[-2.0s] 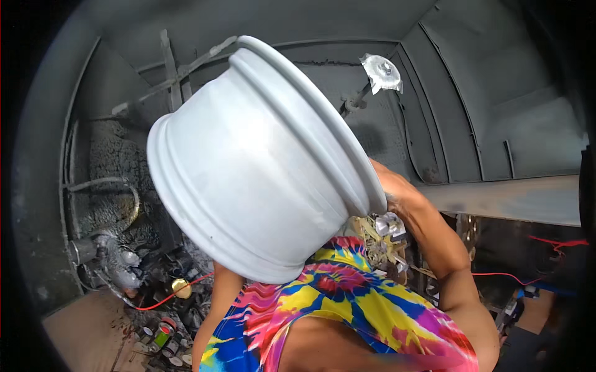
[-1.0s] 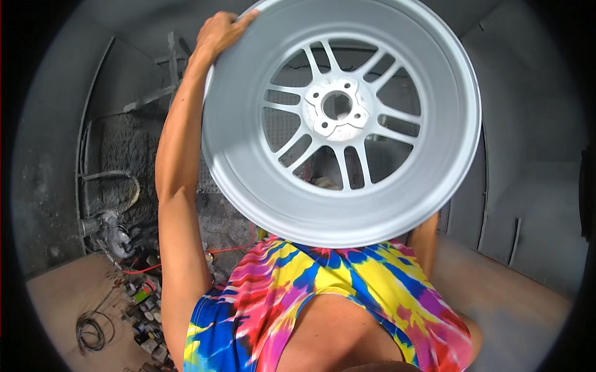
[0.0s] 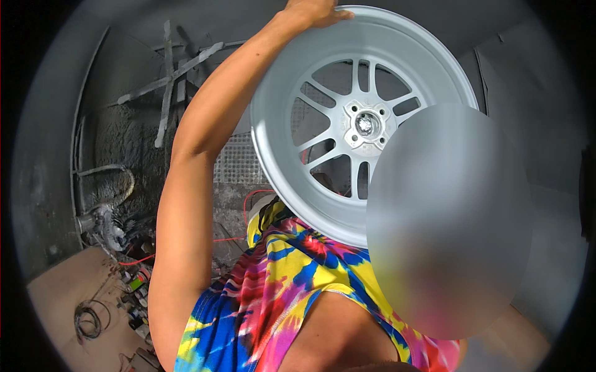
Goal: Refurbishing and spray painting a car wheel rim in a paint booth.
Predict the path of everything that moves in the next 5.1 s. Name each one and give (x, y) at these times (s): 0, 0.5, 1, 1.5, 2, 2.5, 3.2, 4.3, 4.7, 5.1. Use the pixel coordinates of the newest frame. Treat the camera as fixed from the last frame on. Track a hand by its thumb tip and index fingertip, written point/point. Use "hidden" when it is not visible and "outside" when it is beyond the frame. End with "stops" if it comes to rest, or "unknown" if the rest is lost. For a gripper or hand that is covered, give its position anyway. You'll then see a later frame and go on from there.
silver-grey car wheel rim: (365, 126) (335, 113) (445, 84) (445, 84) (445, 84) (445, 84) (450, 92) (484, 67) stops
metal spray gun with cup: (91, 231) (91, 231) (91, 231) (69, 196) (64, 143) outside (519, 172) (527, 94) (537, 159) (524, 191)
left hand: (345, 14)/(324, 8) (205, 89)/(203, 99) (111, 212)/(110, 215) (81, 215)/(77, 219) (78, 176)/(81, 181) (299, 15)/(297, 11) (442, 127)/(428, 119) (449, 46)/(452, 42) (480, 91)/(496, 91) (456, 188)/(469, 190)
right hand: (399, 219)/(390, 216) (382, 212)/(375, 214) (313, 187)/(316, 188) (294, 187)/(304, 186) (204, 158)/(213, 143) outside (515, 178)/(513, 166) (526, 85)/(522, 86) (540, 146)/(535, 150) (528, 182)/(523, 185)

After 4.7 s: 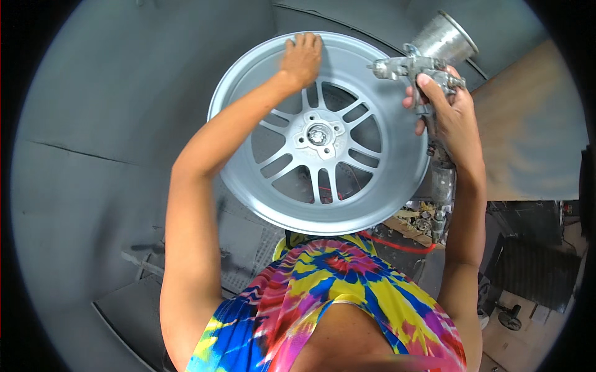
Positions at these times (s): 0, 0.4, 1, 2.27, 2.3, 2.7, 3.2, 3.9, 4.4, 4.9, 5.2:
silver-grey car wheel rim: (319, 134) (319, 134) (319, 134) (355, 112) stops
metal spray gun with cup: (426, 71) (445, 112) (369, 167) (315, 58) (302, 58) (201, 201) (207, 371) outside stops
left hand: (312, 59)/(318, 37) (402, 174)/(410, 151) (300, 227)/(275, 200) (371, 243)/(361, 219) (381, 255)/(369, 228) (331, 292)/(336, 290) outside outside outside outside outside
right hand: (421, 75)/(418, 75) (446, 126)/(444, 122) (384, 188)/(372, 164) (398, 189)/(409, 141) (391, 198)/(409, 142) (285, 339)/(268, 279) (372, 247)/(376, 236) (348, 244)/(352, 240) (338, 238)/(340, 233) (340, 249)/(339, 244) (344, 253)/(343, 248)

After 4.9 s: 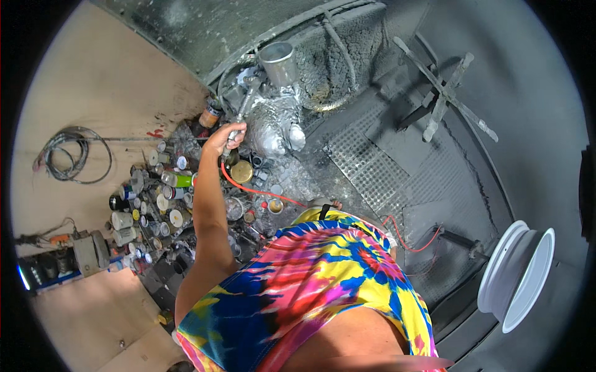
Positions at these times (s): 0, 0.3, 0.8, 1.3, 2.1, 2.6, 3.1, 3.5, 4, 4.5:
bunch of yellow and purple sandpaper sheets: hidden hidden hidden hidden hidden hidden (411, 261) (425, 225) (420, 211) (415, 212)
left hand: (243, 125)/(240, 133) (243, 121)/(241, 130) (200, 111)/(200, 117) (291, 107)/(285, 120) (370, 159)/(359, 163) (370, 175)/(358, 173) (385, 191)/(375, 187) (433, 210)/(431, 214) (423, 194)/(423, 195) (421, 200)/(420, 201)
right hand: (388, 235)/(389, 236) (382, 238)/(383, 238) (380, 243)/(382, 243) (373, 245)/(375, 245) (371, 244)/(373, 243) (374, 249)/(377, 246) (414, 265)/(417, 260) (430, 230)/(430, 221) (427, 217)/(428, 211) (422, 215)/(432, 207)

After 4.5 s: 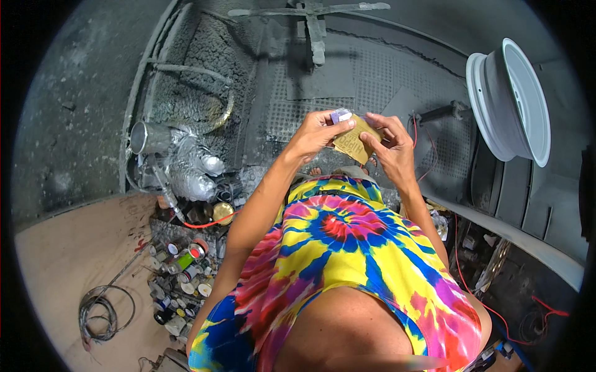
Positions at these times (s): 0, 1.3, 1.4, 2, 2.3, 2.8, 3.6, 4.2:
bunch of yellow and purple sandpaper sheets: (355, 138) (342, 131) (345, 130) (340, 123) (346, 125) (346, 128) (394, 158) hidden
small folded yellow sandpaper piece: hidden hidden hidden hidden (338, 145) (340, 147) (340, 191) (339, 160)
left hand: (351, 123)/(353, 122) (336, 134)/(346, 128) (336, 134)/(343, 126) (327, 123)/(342, 123) (324, 123)/(336, 123) (330, 132)/(334, 128) (344, 178)/(352, 169) (340, 162)/(344, 148)
right hand: (364, 135)/(369, 118) (354, 140)/(355, 141) (357, 138)/(354, 140) (335, 141)/(352, 133) (339, 135)/(357, 126) (341, 137)/(353, 128) (386, 161)/(387, 155) (369, 211)/(367, 202)

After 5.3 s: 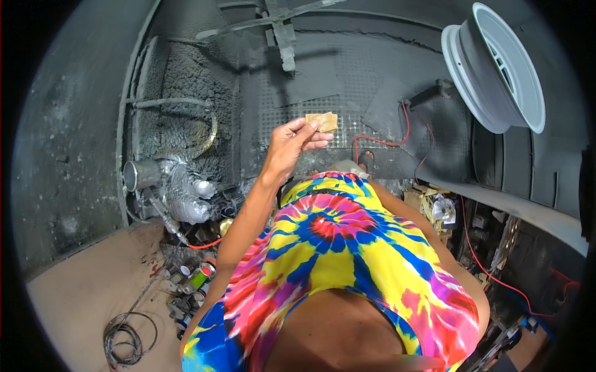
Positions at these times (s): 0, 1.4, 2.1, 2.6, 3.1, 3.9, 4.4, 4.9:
small folded yellow sandpaper piece: (321, 122) (396, 117) (453, 130) (415, 92) hidden hidden hidden hidden
small yellow sandpaper scrap: hidden (410, 115) (504, 127) (497, 107) (483, 79) (464, 10) stops
left hand: (315, 124)/(322, 123) (396, 114)/(397, 114) (453, 126)/(452, 121) (415, 80)/(417, 87) (416, 43)/(410, 55) (439, 44)/(439, 53) (430, 47)/(432, 52) (428, 49)/(431, 54)
right hand: (363, 190)/(362, 186) (417, 116)/(413, 117) (506, 136)/(509, 123) (499, 119)/(502, 106) (487, 90)/(487, 72) (464, 19)/(464, 14) (506, 129)/(511, 118) (533, 97)/(533, 99)

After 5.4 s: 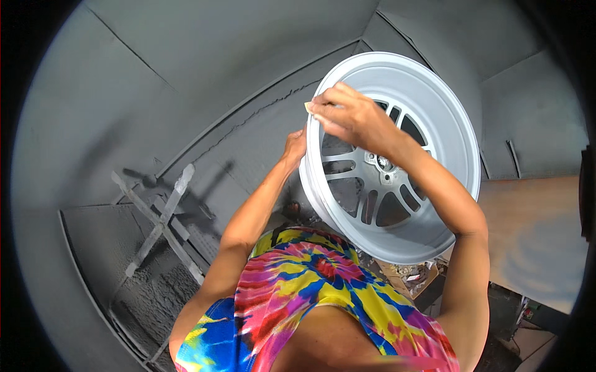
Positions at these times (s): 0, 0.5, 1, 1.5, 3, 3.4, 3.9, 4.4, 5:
small yellow sandpaper scrap: (309, 107) (345, 66) (334, 74) (350, 65) hidden (328, 178) hidden hidden hidden
left hand: (309, 123)/(316, 139) (320, 120)/(327, 138) (319, 119)/(327, 137) (319, 124)/(324, 133) (305, 187)/(315, 207) (278, 154)/(292, 169) (298, 121)/(306, 138) (310, 109)/(315, 117) (306, 129)/(311, 134)
right hand: (323, 117)/(312, 105) (357, 75)/(348, 65) (348, 85)/(336, 71) (361, 82)/(353, 68) (419, 75)/(417, 69) (351, 176)/(334, 173) (446, 88)/(447, 84) (345, 91)/(333, 80) (476, 174)/(474, 170)

